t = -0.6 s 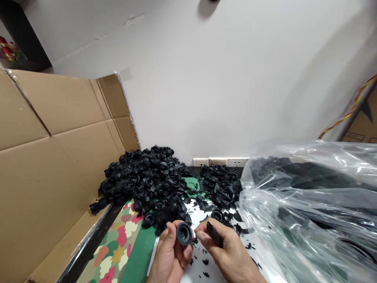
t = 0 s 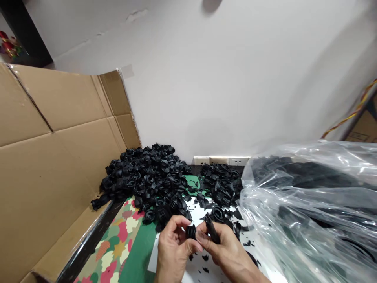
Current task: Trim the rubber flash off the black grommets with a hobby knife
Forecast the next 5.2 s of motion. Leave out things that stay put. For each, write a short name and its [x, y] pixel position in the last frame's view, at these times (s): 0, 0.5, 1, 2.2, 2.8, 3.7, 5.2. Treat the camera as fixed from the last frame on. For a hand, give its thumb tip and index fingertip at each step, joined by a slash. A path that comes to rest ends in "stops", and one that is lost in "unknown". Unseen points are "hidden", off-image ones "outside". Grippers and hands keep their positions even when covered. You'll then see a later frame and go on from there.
black hobby knife: [211, 230] [217, 224] [215, 221] [234, 226] [232, 237] [234, 231] [231, 229]
black ribbed rubber grommet: [191, 232] [193, 233] [193, 233] [194, 241] stops
left hand: [204, 244]/[190, 226] [199, 239]/[191, 226] [197, 237]/[193, 224] [196, 241]/[197, 238] [195, 241]/[199, 241] [196, 245]/[198, 238] [195, 245]/[199, 240]
right hand: [193, 230]/[204, 244] [197, 226]/[207, 239] [197, 224]/[207, 237] [208, 229]/[209, 227] [205, 237]/[204, 236] [209, 233]/[209, 233] [208, 233]/[207, 233]

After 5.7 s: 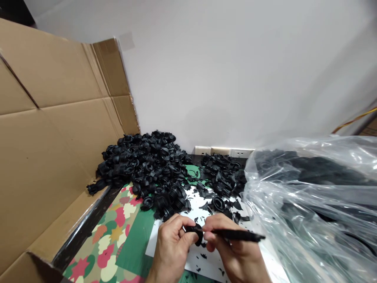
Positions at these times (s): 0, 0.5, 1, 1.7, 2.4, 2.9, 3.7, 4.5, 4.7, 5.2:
black hobby knife: [233, 234] [248, 210] [235, 219] [236, 211] [215, 219] [244, 215] [233, 218] [214, 220] stops
black ribbed rubber grommet: [194, 233] [196, 234] [196, 234] [196, 229] [202, 229] [196, 231] [198, 233] [197, 226] [198, 225] [196, 223]
left hand: [194, 234]/[198, 230] [195, 235]/[199, 230] [195, 234]/[199, 229] [196, 233]/[197, 228] [202, 237]/[197, 232] [196, 236]/[193, 230] [198, 238]/[193, 231] [200, 235]/[194, 228] [202, 235]/[193, 222] [194, 229]/[192, 235]
right hand: [207, 231]/[203, 235] [222, 210]/[219, 210] [210, 224]/[208, 222] [215, 212]/[214, 219] [201, 223]/[209, 234] [219, 219]/[215, 217] [209, 222]/[207, 226] [199, 228]/[202, 234] [200, 223]/[205, 234] [199, 222]/[202, 232]

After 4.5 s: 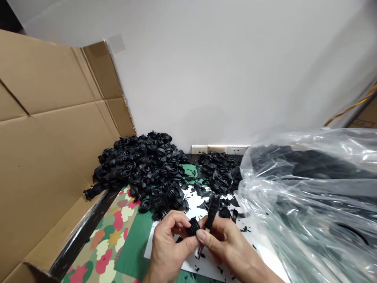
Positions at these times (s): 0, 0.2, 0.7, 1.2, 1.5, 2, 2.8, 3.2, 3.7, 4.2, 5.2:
black hobby knife: [210, 220] [211, 219] [211, 218] [209, 214] [208, 214] [208, 216] [212, 213] [217, 212] [206, 219] [209, 218] [219, 212]
black ribbed rubber grommet: [194, 227] [194, 226] [193, 223] [191, 223] [191, 224] [190, 223] [194, 220] [186, 219] [189, 225] [190, 225] [186, 227]
left hand: [197, 236]/[190, 229] [199, 236]/[190, 223] [191, 230]/[189, 236] [187, 225]/[185, 235] [185, 223]/[183, 235] [186, 221]/[182, 232] [190, 223]/[187, 207] [195, 231]/[186, 209] [200, 237]/[192, 225] [198, 236]/[192, 216] [188, 231]/[190, 220]
right hand: [195, 229]/[198, 234] [196, 224]/[201, 235] [196, 223]/[199, 232] [195, 221]/[198, 230] [196, 222]/[199, 230] [192, 222]/[197, 231] [198, 217]/[202, 228] [202, 211]/[205, 225] [193, 224]/[197, 235] [195, 221]/[199, 233] [204, 217]/[202, 224]

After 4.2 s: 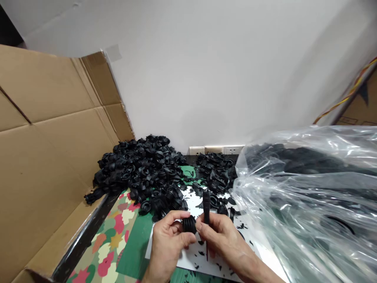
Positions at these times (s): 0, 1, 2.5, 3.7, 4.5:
black hobby knife: [207, 216] [215, 210] [236, 203] hidden [250, 218]
black ribbed rubber grommet: [189, 225] [186, 227] [191, 232] [294, 215] [270, 208]
left hand: [197, 235]/[190, 216] [187, 230]/[188, 219] [193, 238]/[192, 226] [304, 234]/[315, 207] [212, 216]/[211, 210]
right hand: [193, 220]/[198, 232] [201, 216]/[200, 222] [212, 204]/[212, 203] unknown

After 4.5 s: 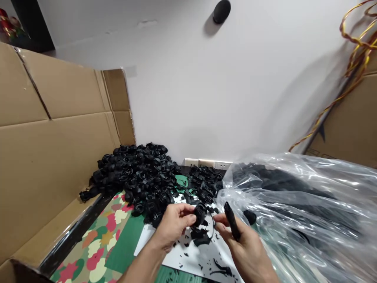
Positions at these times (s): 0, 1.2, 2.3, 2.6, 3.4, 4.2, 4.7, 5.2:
black hobby knife: [232, 222] [190, 234] [203, 219] [200, 222] [209, 208] [206, 212] [203, 222] [196, 227]
black ribbed rubber grommet: [199, 213] [188, 217] [183, 225] [186, 224] [180, 224] [188, 223] [185, 221] [186, 226]
black rubber flash scrap: [201, 234] [193, 243] [190, 244] [191, 240] [192, 245] [198, 244] [196, 239] [193, 241]
left hand: [201, 217]/[200, 213] [195, 217]/[190, 222] [185, 224]/[185, 220] [190, 219]/[190, 221] [181, 219]/[182, 216] [189, 232]/[191, 214] [190, 223]/[186, 214] [189, 218]/[186, 219]
right hand: [215, 223]/[211, 220] [199, 220]/[191, 223] [193, 218]/[188, 218] [193, 214]/[194, 227] [199, 208]/[196, 207] [193, 211]/[200, 225] [192, 217]/[191, 224] [195, 224]/[193, 227]

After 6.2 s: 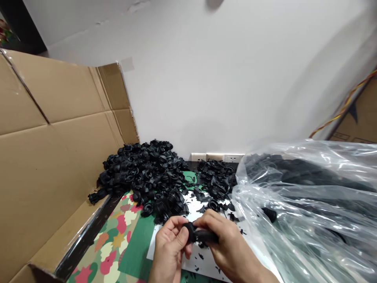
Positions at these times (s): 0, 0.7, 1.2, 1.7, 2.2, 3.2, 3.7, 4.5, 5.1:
black hobby knife: [206, 236] [229, 208] [220, 223] [215, 222] [233, 212] [222, 226] [219, 230] [217, 228] [219, 226]
black ribbed rubber grommet: [189, 233] [187, 234] [189, 228] [189, 226] [169, 215] [178, 225] [180, 227] [190, 230] [195, 230]
left hand: [189, 225]/[186, 222] [186, 225]/[185, 223] [187, 221]/[187, 218] [192, 223]/[190, 218] [169, 209]/[169, 206] [176, 217]/[180, 210] [179, 219]/[182, 212] [199, 238]/[192, 217] [199, 234]/[194, 221]
right hand: [205, 230]/[195, 233] [219, 206]/[223, 217] [206, 224]/[202, 220] [201, 222]/[207, 233] [213, 212]/[216, 223] [208, 221]/[218, 238] [212, 229]/[204, 232] [202, 233]/[201, 234] [201, 229]/[206, 240]

